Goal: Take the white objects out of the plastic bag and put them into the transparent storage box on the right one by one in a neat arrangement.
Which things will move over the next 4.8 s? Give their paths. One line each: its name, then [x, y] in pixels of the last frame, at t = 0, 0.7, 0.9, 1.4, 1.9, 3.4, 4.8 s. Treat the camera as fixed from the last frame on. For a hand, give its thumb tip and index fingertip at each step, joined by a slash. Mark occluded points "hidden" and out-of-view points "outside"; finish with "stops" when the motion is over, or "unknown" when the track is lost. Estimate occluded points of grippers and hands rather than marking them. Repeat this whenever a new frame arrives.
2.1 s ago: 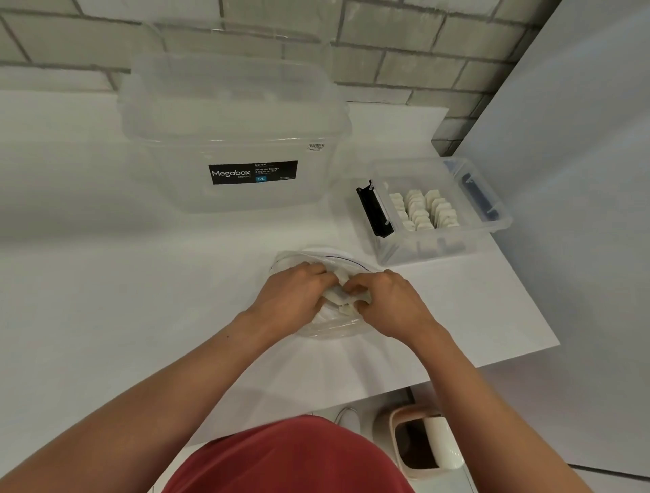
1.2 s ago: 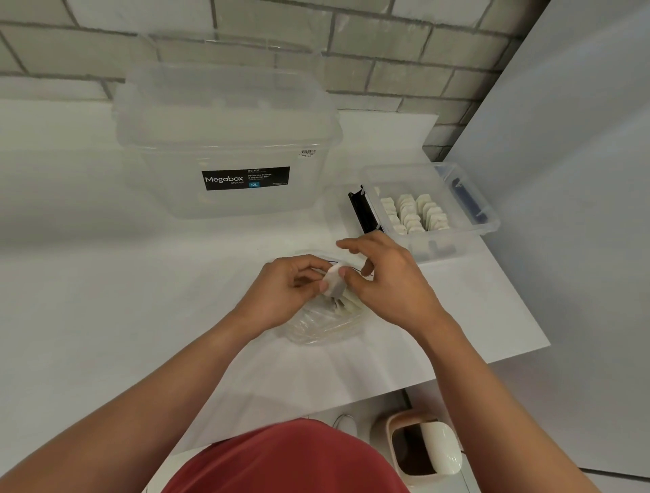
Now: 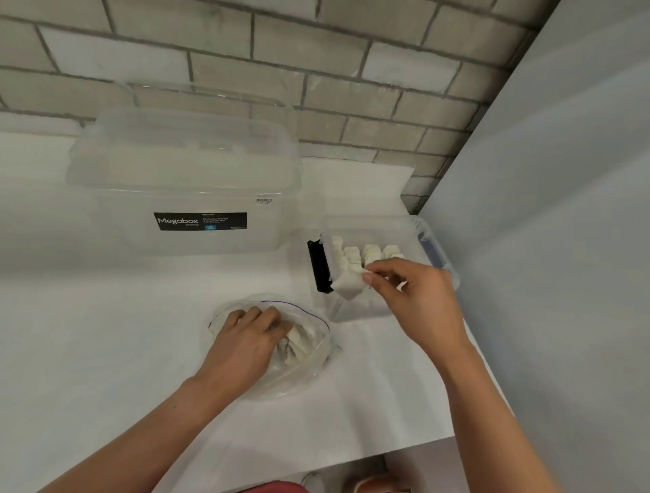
clear plastic zip bag: [276, 344] [280, 339] [278, 339] [281, 342] [270, 345] [270, 345] [256, 343]
small white sachet: [350, 284] [354, 250] [355, 250] [356, 247] stops
small white sachet: hidden hidden hidden [283, 331] [266, 308] [359, 260] [354, 260]
left hand: [259, 351]/[286, 330] [272, 348]/[287, 331] [269, 348]/[284, 334] [271, 322]/[276, 325] [266, 322]/[264, 301] [353, 290]/[349, 280] [224, 335]/[210, 293]
right hand: [368, 277]/[366, 273] [359, 244]/[360, 242] [358, 239]/[368, 236] [339, 264]/[340, 265] [280, 312]/[273, 313] [362, 254]/[362, 252] [301, 351]/[303, 330]

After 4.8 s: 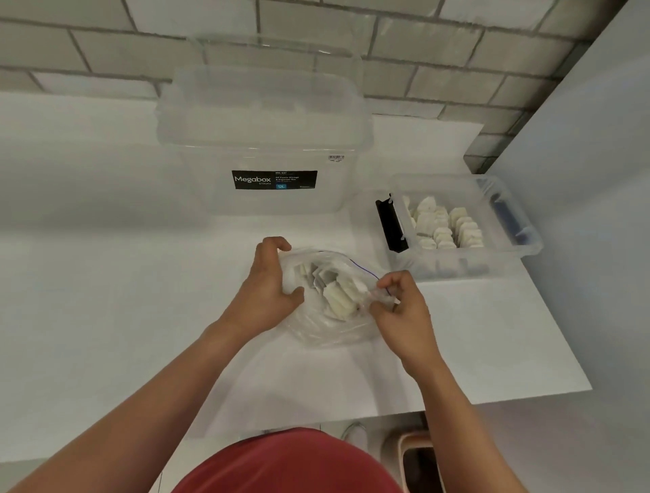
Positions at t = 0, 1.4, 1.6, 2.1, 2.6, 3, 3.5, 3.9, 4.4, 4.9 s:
clear plastic zip bag: [330, 298] [332, 303] [329, 302] [327, 312] [332, 315] [328, 317] [328, 318] [334, 315] [344, 308] [343, 308]
small white sachet: hidden hidden [329, 275] [326, 275] [325, 285] [328, 281] [323, 293] [334, 291] [453, 189] [429, 222]
left hand: [301, 289]/[288, 249] [307, 326]/[324, 263] [309, 324]/[320, 258] [320, 291]/[319, 281] [322, 287]/[322, 281] [325, 292]/[323, 277] [320, 306]/[319, 302] [327, 313]/[326, 281] [319, 314]/[325, 263] [319, 316]/[324, 262]
right hand: [375, 307]/[379, 287] [358, 282]/[352, 276] [350, 277]/[337, 260] [337, 280]/[340, 268] [335, 287]/[339, 273] [343, 288]/[336, 283] [328, 292]/[315, 276] [344, 281]/[338, 281] [473, 178]/[467, 177] [434, 215]/[437, 214]

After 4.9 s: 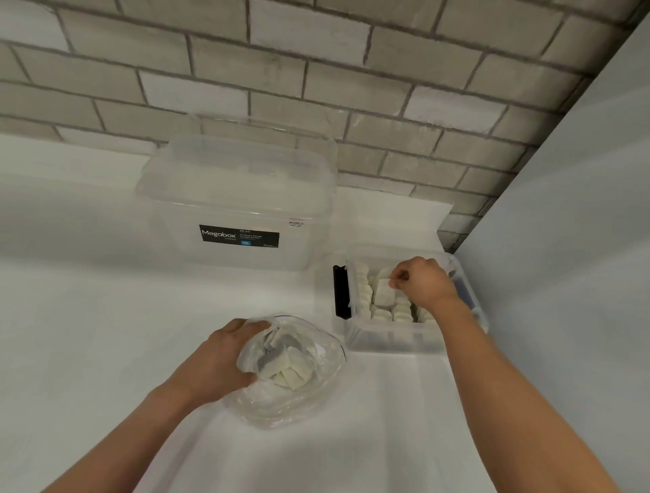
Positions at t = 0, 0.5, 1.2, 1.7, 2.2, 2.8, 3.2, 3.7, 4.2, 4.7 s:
clear plastic zip bag: [286, 370] [287, 370] [277, 373] [278, 372] [272, 382] [278, 376] [288, 372] [297, 371] stops
small white sachet: hidden hidden [263, 369] [261, 366] [272, 347] [274, 352] [297, 350] [396, 283] [385, 298] [383, 298]
left hand: [256, 376]/[272, 319] [254, 379]/[271, 338] [249, 384]/[259, 362] [248, 385]/[265, 356] [271, 380]/[272, 342] [263, 377]/[268, 339] [265, 374]/[268, 331] [264, 379]/[278, 337] stops
right hand: [392, 285]/[393, 285] [391, 272]/[395, 270] [259, 381]/[265, 364] [273, 386]/[263, 373] [280, 349]/[278, 346] [284, 347]/[278, 341] [308, 338]/[302, 339] [411, 274]/[406, 275] [393, 286]/[388, 287] [387, 279]/[389, 278]

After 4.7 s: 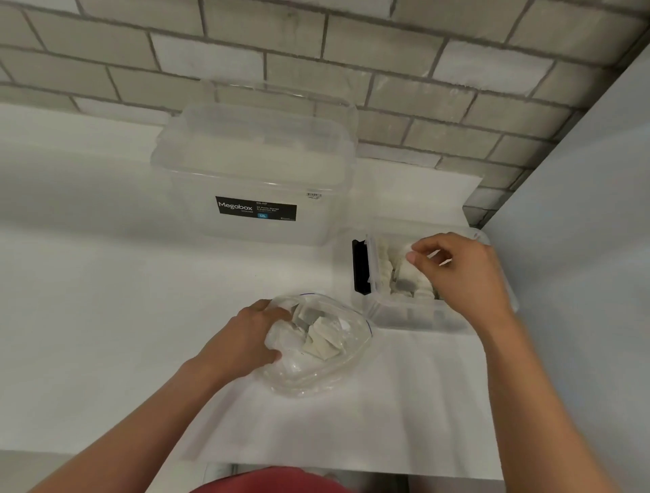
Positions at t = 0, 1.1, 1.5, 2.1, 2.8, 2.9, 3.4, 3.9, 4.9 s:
clear plastic zip bag: [315, 344] [300, 345] [299, 343] [312, 344] [315, 344] [315, 344] [312, 344] [304, 343] [300, 343]
small white sachet: hidden [319, 329] [315, 329] [358, 311] [410, 277] stops
right hand: [411, 254]/[413, 252] [319, 322]/[325, 324] [325, 319]/[324, 326] [376, 299]/[365, 292] [423, 268]/[416, 269] [418, 271]/[412, 271] [424, 264]/[422, 258] [325, 345]/[327, 350] [299, 358]/[318, 346]

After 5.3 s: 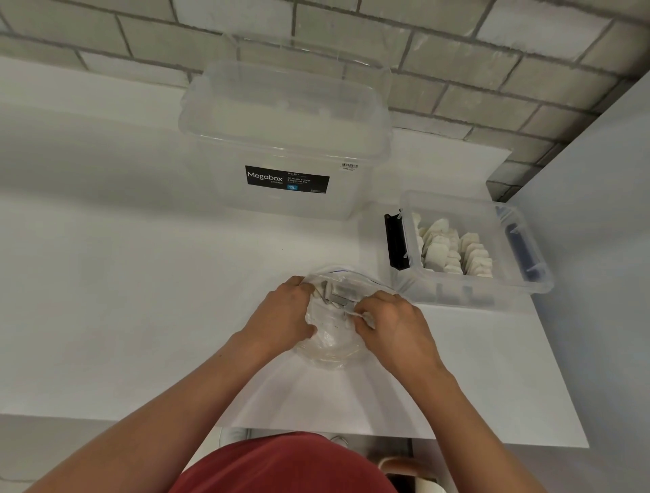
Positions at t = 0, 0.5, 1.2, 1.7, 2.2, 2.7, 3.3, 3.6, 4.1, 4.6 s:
clear plastic zip bag: [333, 317] [342, 318] [347, 318] [348, 318] [348, 317] [339, 316] [340, 316] [337, 313] [335, 314] [347, 314]
small white sachet: [359, 316] [368, 299] [477, 236] [436, 258] [435, 257] [435, 257] [435, 257] [435, 257] [435, 257] hidden
small white sachet: hidden hidden hidden hidden hidden hidden [342, 314] [343, 312] [341, 314] [386, 277]
right hand: [359, 318]/[358, 316] [378, 295]/[374, 294] [491, 229]/[485, 230] [449, 250]/[443, 257] [453, 245]/[453, 245] [361, 319]/[364, 315] [368, 332]/[349, 328] [354, 300]/[348, 298] [351, 304]/[351, 303] [405, 270]/[404, 272]

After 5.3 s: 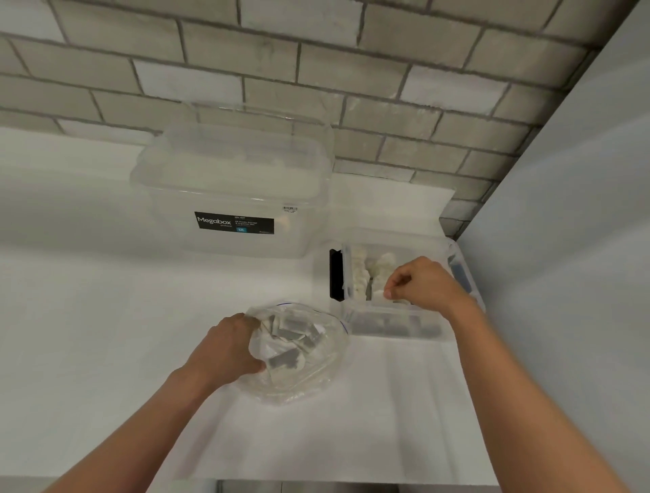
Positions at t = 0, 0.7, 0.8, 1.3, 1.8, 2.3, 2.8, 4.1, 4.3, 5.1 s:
clear plastic zip bag: [292, 352] [295, 351] [296, 350] [284, 349] [288, 352] [298, 352] [296, 353] [262, 366] [269, 350] [280, 361]
small white sachet: [283, 360] [283, 360] [283, 360] [285, 357] [292, 338] [359, 276] [386, 296] [373, 296] stops
small white sachet: hidden hidden hidden hidden hidden hidden hidden [235, 349] [235, 349] [250, 345]
left hand: [264, 360]/[259, 329] [266, 360]/[260, 333] [266, 360]/[261, 333] [266, 358]/[259, 334] [264, 360]/[257, 336] [266, 360]/[258, 335] [268, 358]/[262, 328] [233, 366]/[258, 329] [233, 353]/[267, 314] [272, 355]/[279, 332]
right hand: [391, 295]/[388, 297] [392, 278]/[390, 278] [361, 302]/[359, 301] [297, 357]/[302, 364] [309, 331]/[301, 330] [381, 272]/[377, 267] [398, 291]/[390, 294] [313, 358]/[311, 341] [319, 349]/[315, 330] [303, 365]/[302, 354]

